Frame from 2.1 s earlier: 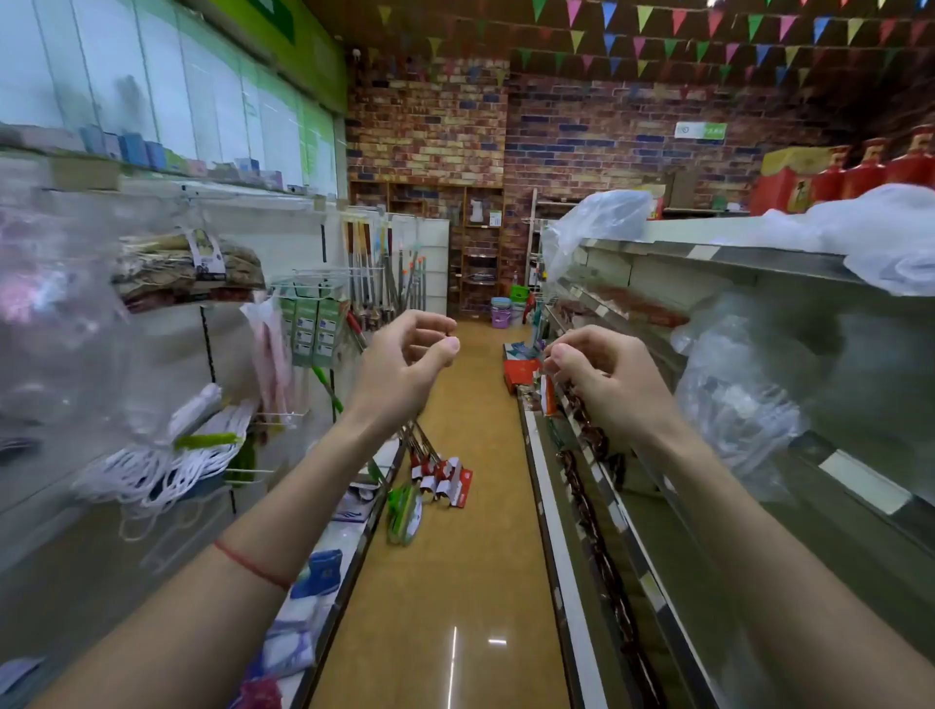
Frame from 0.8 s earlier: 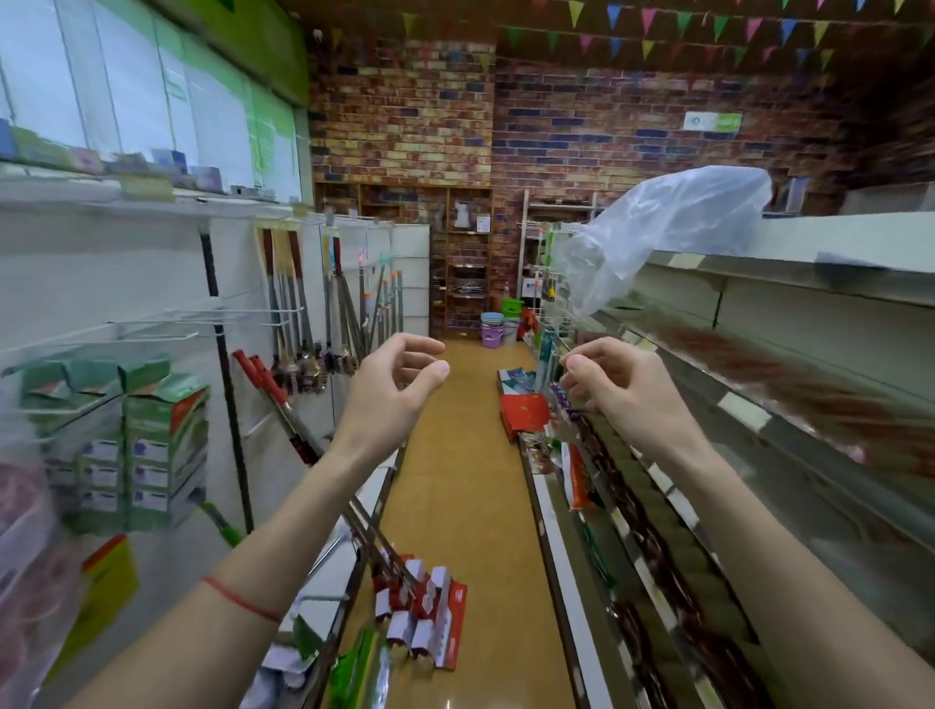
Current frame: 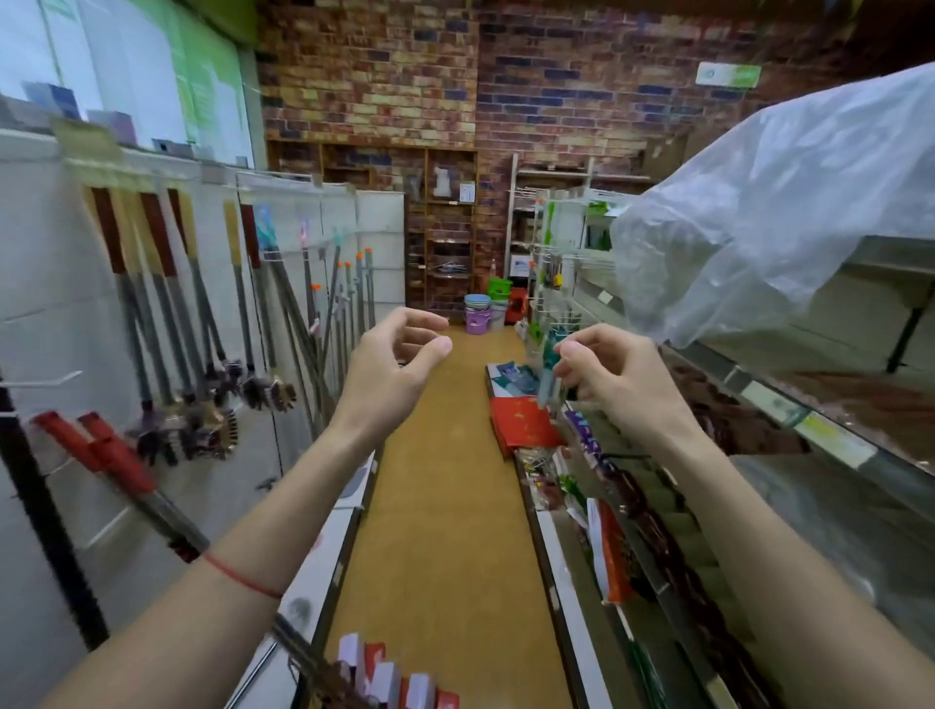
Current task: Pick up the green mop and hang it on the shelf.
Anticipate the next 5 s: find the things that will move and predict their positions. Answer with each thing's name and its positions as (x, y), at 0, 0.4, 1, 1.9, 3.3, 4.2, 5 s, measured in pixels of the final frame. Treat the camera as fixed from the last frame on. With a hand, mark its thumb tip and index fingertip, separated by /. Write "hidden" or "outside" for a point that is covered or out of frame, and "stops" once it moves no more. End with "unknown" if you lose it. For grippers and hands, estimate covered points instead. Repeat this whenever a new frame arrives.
left hand: (446, 335)/(445, 325) (493, 296)/(491, 291) (487, 267)/(486, 264) (470, 235)/(470, 233) (465, 229)/(466, 228) (497, 227)/(499, 227) (482, 220)/(484, 220)
right hand: (565, 345)/(558, 354) (555, 300)/(550, 308) (530, 270)/(526, 275) (500, 237)/(498, 240) (486, 231)/(484, 233) (514, 231)/(514, 233) (490, 225)/(491, 227)

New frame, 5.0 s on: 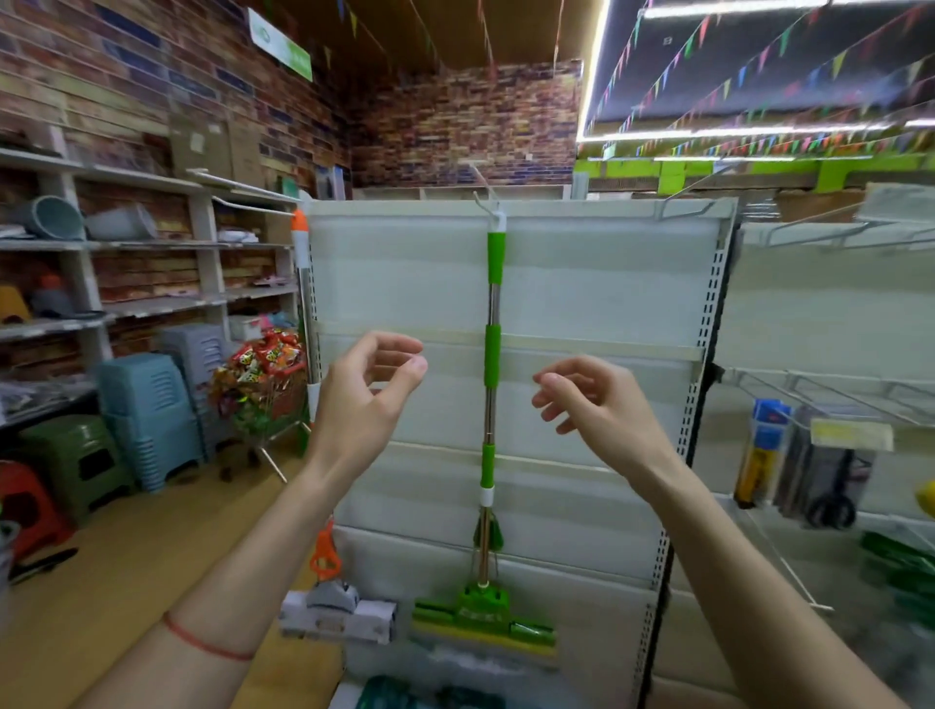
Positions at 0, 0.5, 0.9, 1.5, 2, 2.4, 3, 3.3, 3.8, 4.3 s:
left hand: (418, 358)/(420, 352) (450, 360)/(452, 351) (414, 433)/(418, 423) (382, 532)/(388, 523) (534, 538)/(542, 528) outside unknown
right hand: (548, 379)/(540, 387) (583, 379)/(572, 386) (562, 467)/(552, 473) (547, 561)/(538, 561) (704, 636)/(690, 643) outside unknown

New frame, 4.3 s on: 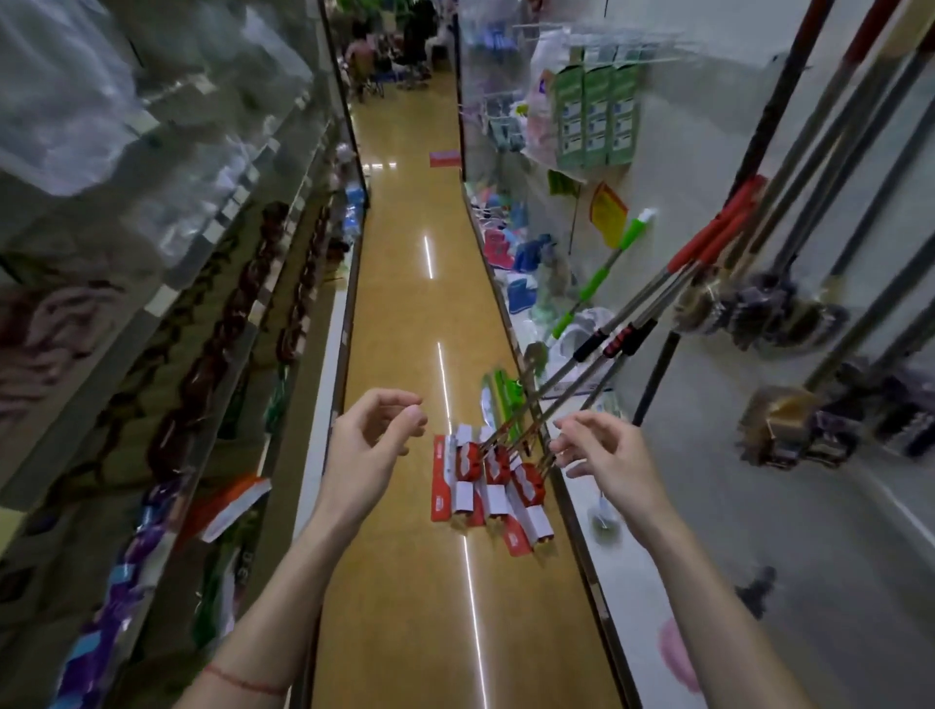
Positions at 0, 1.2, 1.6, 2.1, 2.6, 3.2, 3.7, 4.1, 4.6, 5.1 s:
green sponge mop: (568, 317) (568, 317) (568, 317) (568, 317) (570, 313) (534, 276) (525, 225) (520, 247) (477, 467) outside
left hand: (417, 410)/(421, 404) (508, 203)/(511, 203) (526, 198)/(529, 198) (545, 211)/(546, 208) (543, 228)/(545, 226) (539, 189)/(543, 188) (553, 130)/(551, 125) (587, 121)/(590, 120) (594, 240)/(597, 241) outside
right hand: (565, 424)/(555, 427) (561, 242)/(555, 246) (561, 241)/(555, 239) (589, 249)/(600, 260) (603, 254)/(598, 253) (563, 203)/(561, 205) (563, 132)/(553, 125) (578, 117)/(547, 108) (558, 308)/(480, 275) outside

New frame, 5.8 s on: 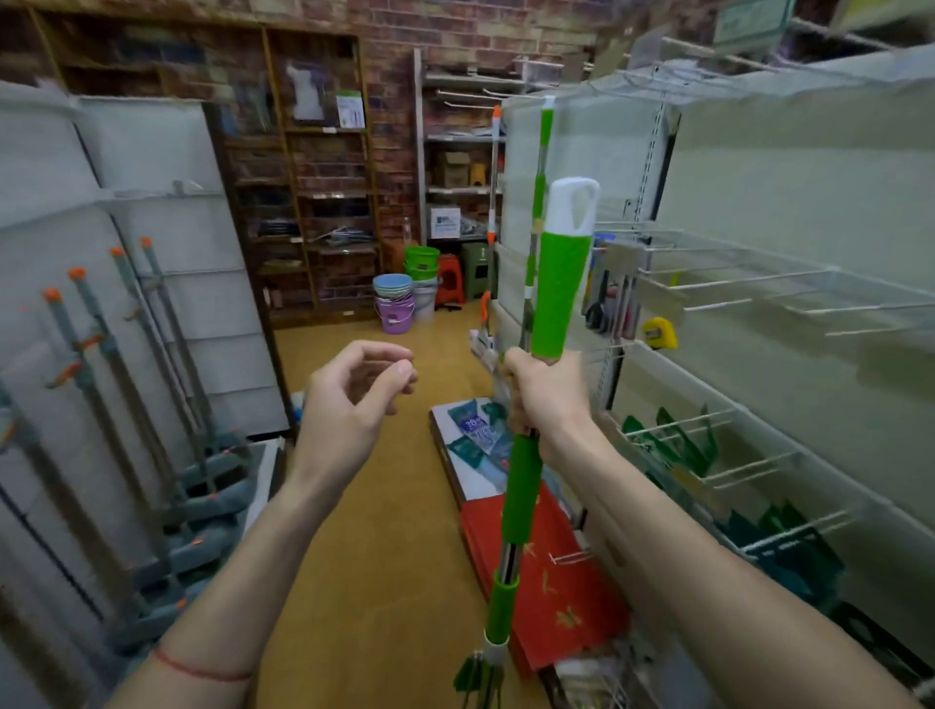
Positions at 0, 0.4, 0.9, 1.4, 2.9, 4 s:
green sponge mop: (510, 561) (490, 400) (458, 322) (463, 274) (452, 202) (494, 209)
left hand: (402, 365)/(410, 358) (410, 278)/(415, 273) (406, 249)/(410, 248) (438, 226)/(441, 226) (458, 168)/(464, 169) (465, 173)/(471, 174)
right hand: (506, 367)/(523, 374) (484, 284)/(489, 286) (474, 244)/(477, 239) (488, 216)/(485, 214) (489, 154)/(481, 150) (535, 160)/(532, 156)

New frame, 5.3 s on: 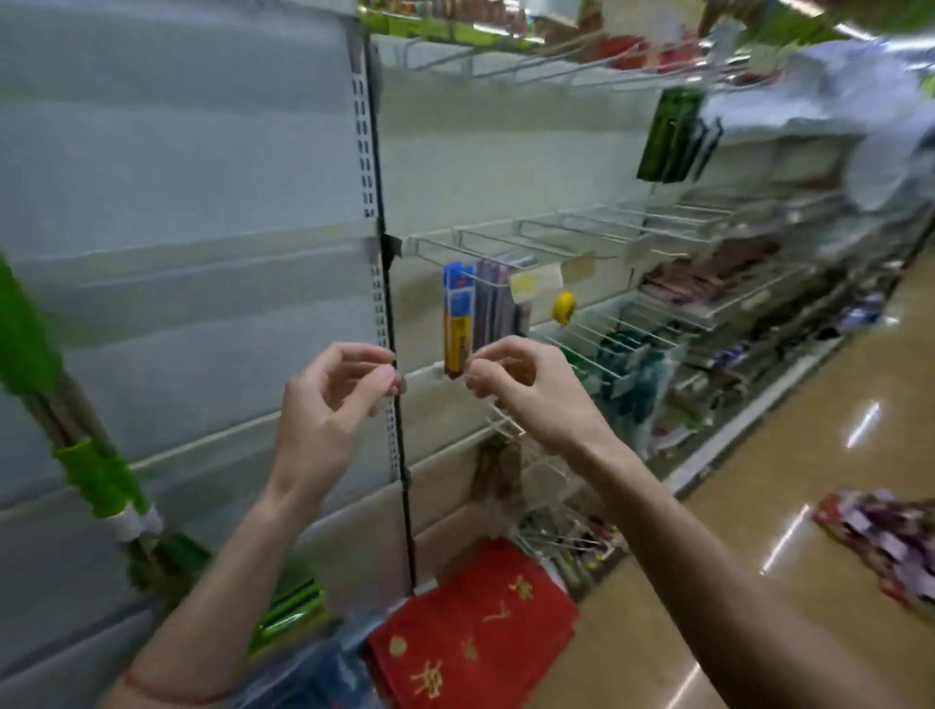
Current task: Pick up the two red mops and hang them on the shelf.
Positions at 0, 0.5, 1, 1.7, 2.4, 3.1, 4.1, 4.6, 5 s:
left hand: (389, 371)/(392, 363) (759, 397)/(759, 392) (920, 387)/(916, 387) outside outside outside outside outside outside
right hand: (475, 368)/(471, 374) (860, 445)/(847, 442) outside outside outside outside outside outside outside

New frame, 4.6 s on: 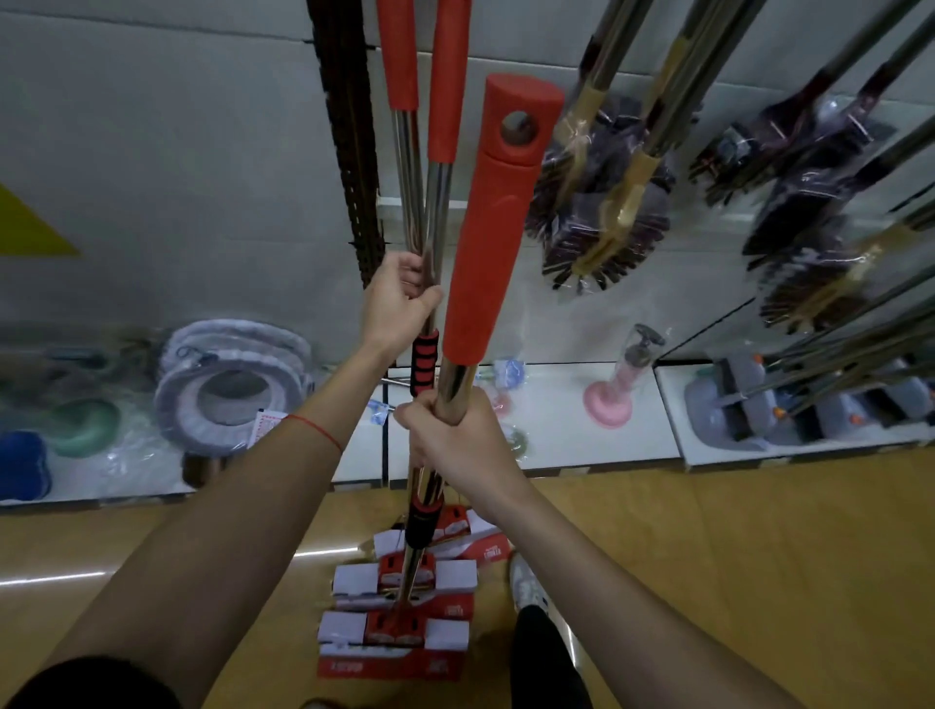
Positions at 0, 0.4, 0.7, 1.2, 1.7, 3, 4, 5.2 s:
red mop with black grip: (424, 519) (441, 517) (446, 523) (446, 593) outside outside outside outside
red mop with red-and-black striped grip: (424, 363) (424, 374) (412, 398) (393, 494) outside outside outside outside
left hand: (427, 292)/(420, 276) (439, 290)/(433, 290) (453, 282)/(429, 326) (425, 401)/(413, 414) outside unknown
right hand: (405, 416)/(437, 435) (435, 412)/(467, 433) (445, 419)/(479, 445) (445, 515)/(474, 558) unknown

